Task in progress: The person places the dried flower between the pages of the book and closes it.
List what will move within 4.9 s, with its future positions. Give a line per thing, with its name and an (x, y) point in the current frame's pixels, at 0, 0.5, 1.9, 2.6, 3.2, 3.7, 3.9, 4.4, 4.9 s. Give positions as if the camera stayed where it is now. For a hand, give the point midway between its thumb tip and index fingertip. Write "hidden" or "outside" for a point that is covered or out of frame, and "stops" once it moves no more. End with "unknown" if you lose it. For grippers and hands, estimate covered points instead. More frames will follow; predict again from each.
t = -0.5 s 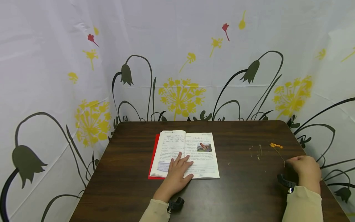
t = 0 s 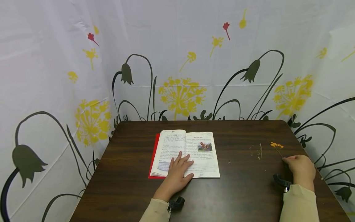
orange dried flower: (277, 148) (280, 148) (295, 118) (235, 120) (193, 149) (195, 148) (191, 147) (190, 146) (189, 144)
right hand: (277, 159) (276, 159) (282, 137) (228, 136) (191, 157) (188, 161) (184, 161) (187, 164) (206, 161)

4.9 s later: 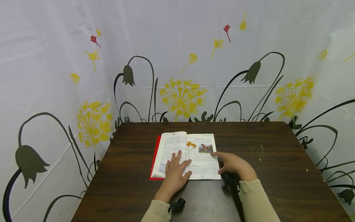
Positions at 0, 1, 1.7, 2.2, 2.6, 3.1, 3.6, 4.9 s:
left hand: (184, 166) (183, 165) (184, 165) (182, 160) (177, 159) (170, 154) (159, 155) (180, 162)
right hand: (207, 163) (205, 160) (198, 160) (191, 160) (188, 169) (184, 168) (180, 168) (190, 167)

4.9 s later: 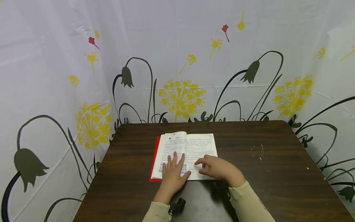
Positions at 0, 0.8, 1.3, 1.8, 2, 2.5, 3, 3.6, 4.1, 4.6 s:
thin green dried sprig: (262, 152) (262, 152) (262, 152) (261, 151) (260, 150) (258, 150) (241, 137) (195, 156) stops
right hand: (190, 168) (250, 143) (257, 151) (253, 153) (253, 153) (251, 153) (234, 142) (193, 154) (203, 157) (206, 159)

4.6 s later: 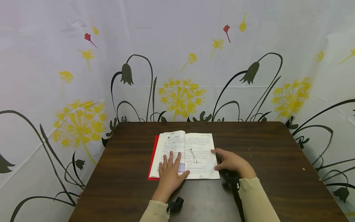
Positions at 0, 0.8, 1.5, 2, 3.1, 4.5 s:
right hand: (205, 159) (204, 157) (184, 164) (178, 170) (183, 172) (241, 155)

